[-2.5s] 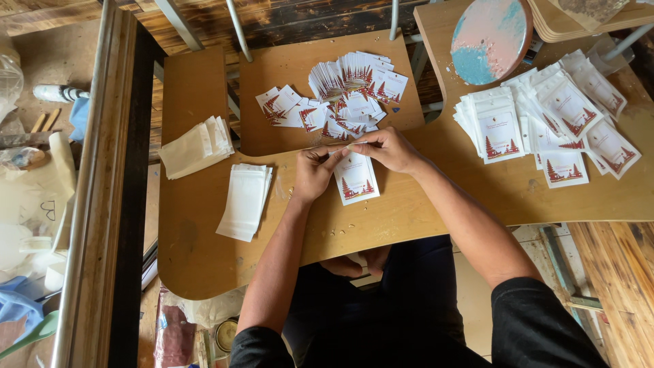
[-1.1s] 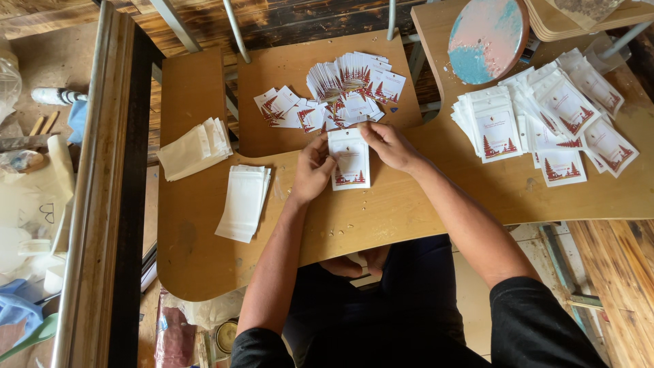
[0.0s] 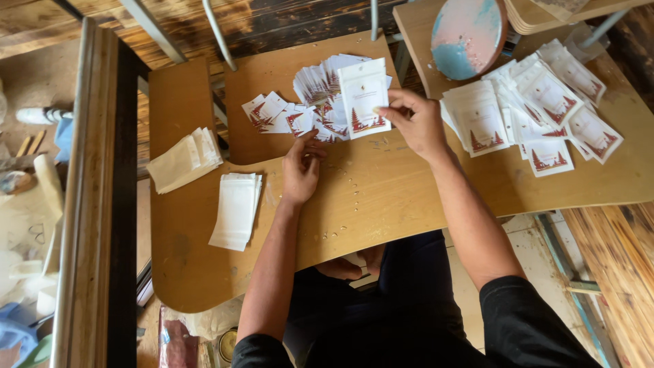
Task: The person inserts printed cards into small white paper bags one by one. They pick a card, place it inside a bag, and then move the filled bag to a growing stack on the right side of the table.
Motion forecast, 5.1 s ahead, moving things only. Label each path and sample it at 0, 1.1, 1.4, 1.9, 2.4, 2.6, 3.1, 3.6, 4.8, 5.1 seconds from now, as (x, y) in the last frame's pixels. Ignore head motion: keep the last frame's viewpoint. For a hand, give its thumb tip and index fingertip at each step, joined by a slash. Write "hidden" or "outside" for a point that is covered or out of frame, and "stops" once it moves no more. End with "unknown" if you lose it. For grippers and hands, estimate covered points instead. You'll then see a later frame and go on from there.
white pouch with printed card inside: (365, 98) (489, 118) (484, 108) (489, 113) stops
white zip pouch with hang hole: (233, 213) (233, 213) (233, 213) (233, 213) (233, 213) (233, 213) (236, 206) (234, 201) (324, 132) (332, 125)
left hand: (312, 160)/(316, 132) (320, 161)/(328, 136) (320, 160)/(329, 139) (323, 148)/(329, 141) (323, 153)/(328, 144) (292, 149)/(293, 135) (243, 199)/(211, 195) (243, 210)/(209, 200) (315, 135)/(310, 141) (333, 133)/(322, 127)
right hand: (377, 112)/(384, 94) (506, 115)/(505, 106) (467, 114)/(467, 103) (344, 150)/(346, 142) (328, 146)/(334, 149) (330, 151)/(334, 151) (332, 146)/(334, 147) (332, 146)/(334, 144) (344, 128)/(341, 125) (346, 122)/(345, 122)

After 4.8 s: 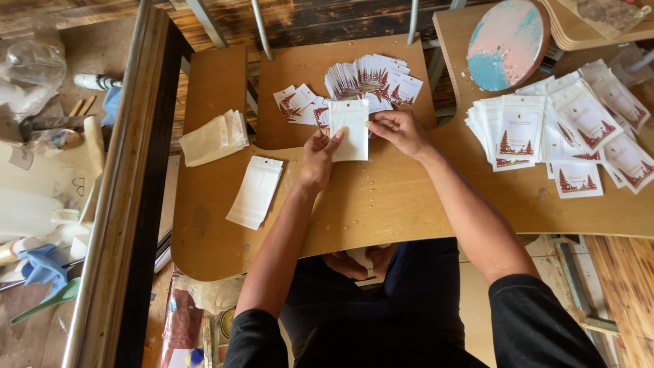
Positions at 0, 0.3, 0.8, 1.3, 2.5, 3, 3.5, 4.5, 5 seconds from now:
white zip pouch with hang hole: (349, 130) (358, 123) (360, 122) (354, 117) (347, 134) stops
left hand: (340, 131)/(335, 136) (358, 130)/(348, 124) (362, 141)/(359, 128) (342, 130)/(337, 116) (366, 155)/(361, 112) (366, 157)/(360, 116) (368, 156)/(360, 116) (370, 159)/(363, 119) (360, 154)/(355, 122)
right hand: (369, 127)/(366, 124) (372, 121)/(371, 122) (376, 118)/(375, 111) (377, 120)/(378, 105) (362, 144)/(364, 139) (361, 148)/(361, 139) (363, 144)/(365, 142) (361, 148)/(375, 147) (360, 150)/(366, 137)

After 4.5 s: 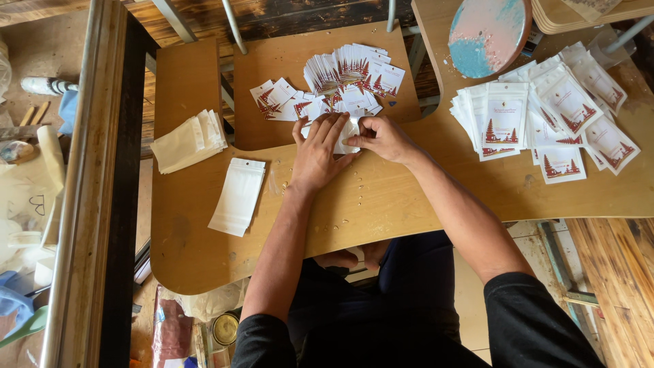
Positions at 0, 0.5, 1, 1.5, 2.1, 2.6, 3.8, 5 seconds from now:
white zip pouch with hang hole: (333, 134) (329, 134) (326, 133) (314, 127) (313, 126) (312, 127) (311, 127) (320, 130)
card printed with red trees: hidden hidden hidden hidden hidden (360, 91) (350, 95) (375, 117)
left hand: (355, 155)/(346, 114) (345, 150)/(337, 117) (341, 149)/(332, 113) (337, 140)/(318, 107) (333, 137)/(314, 105) (333, 137)/(314, 105) (334, 135)/(314, 104) (339, 146)/(327, 107)
right hand: (345, 144)/(360, 142) (345, 147)/(350, 132) (345, 146)/(347, 132) (383, 106)/(384, 95) (352, 99)/(366, 93) (354, 104)/(373, 87) (356, 85)/(361, 85) (366, 132)/(367, 103)

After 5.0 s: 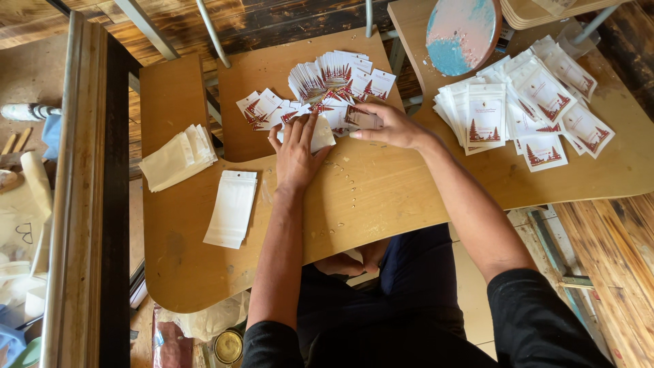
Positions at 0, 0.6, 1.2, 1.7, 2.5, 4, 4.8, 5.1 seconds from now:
white zip pouch with hang hole: (310, 135) (310, 135) (313, 135) (314, 136) (316, 140) (319, 137) (321, 139) (323, 142)
card printed with red trees: (363, 119) (355, 121) (352, 130) (349, 134) (347, 137) (340, 134) hidden hidden
left hand: (329, 150)/(315, 112) (334, 149)/(317, 112) (340, 155)/(322, 114) (340, 155)/(325, 115) (340, 156)/(328, 118) (338, 150)/(320, 115) (343, 156)/(329, 117) (344, 159)/(338, 120)
right hand: (355, 134)/(353, 105) (351, 141)/(352, 101) (349, 141)/(346, 116) (347, 149)/(343, 122) (348, 149)/(343, 125) (342, 147)/(342, 121) (347, 139)/(345, 137) (348, 140)/(345, 137)

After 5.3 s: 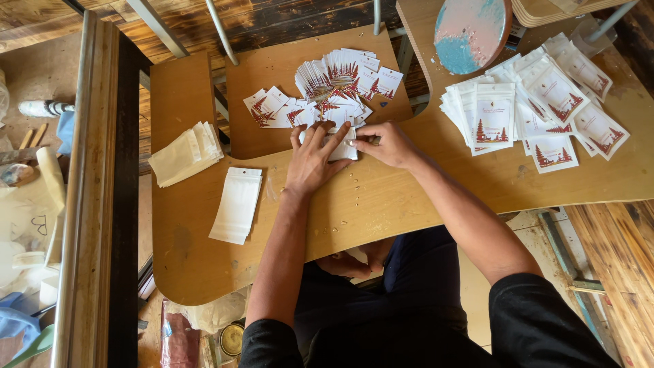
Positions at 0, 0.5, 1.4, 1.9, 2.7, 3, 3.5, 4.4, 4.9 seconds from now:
white zip pouch with hang hole: (330, 143) (332, 144) (343, 153) (339, 145) (335, 134) (332, 134) (331, 137) (337, 140) (344, 144)
card printed with red trees: hidden hidden (342, 157) (338, 150) (331, 137) (329, 137) (329, 139) (335, 142) (341, 146)
left hand: (352, 163)/(349, 124) (334, 142)/(328, 122) (335, 141)/(328, 139) (330, 140)/(323, 139) (336, 151)/(327, 111) (332, 158)/(327, 112) (329, 162)/(333, 116) (332, 164)/(342, 120) (340, 169)/(349, 126)
right hand: (354, 146)/(352, 144) (349, 145)/(342, 138) (356, 135)/(354, 140) (357, 133)/(357, 136) (360, 129)/(354, 126) (361, 128)/(353, 125) (356, 138)/(351, 128) (358, 142)/(355, 139) (355, 147)/(356, 144)

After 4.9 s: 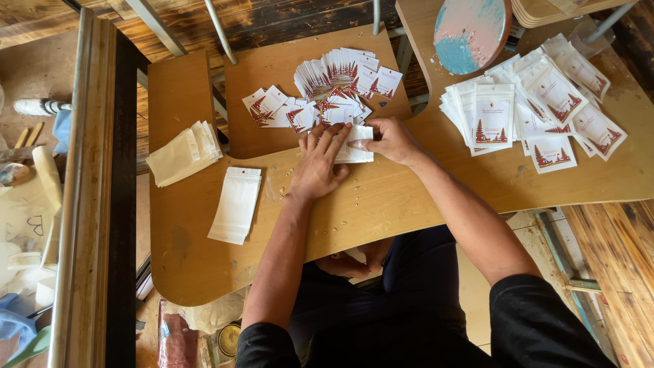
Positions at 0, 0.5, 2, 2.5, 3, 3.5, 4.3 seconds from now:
white zip pouch with hang hole: (344, 144) (338, 134) (352, 168) (354, 171) (349, 168) (347, 164) (334, 140)
card printed with red trees: (341, 146) (335, 140) (353, 174) (355, 176) (350, 174) (348, 170) (336, 146)
left hand: (340, 169)/(349, 126) (349, 154)/(322, 110) (346, 153)/(346, 146) (343, 149)/(345, 152) (336, 141)/(343, 149) (332, 138)/(343, 137) (314, 134)/(314, 112)
right hand: (355, 147)/(357, 144) (362, 128)/(356, 134) (352, 148)/(350, 146) (352, 145)/(348, 141) (354, 138)/(348, 141) (357, 134)/(352, 134) (354, 159)/(345, 142)

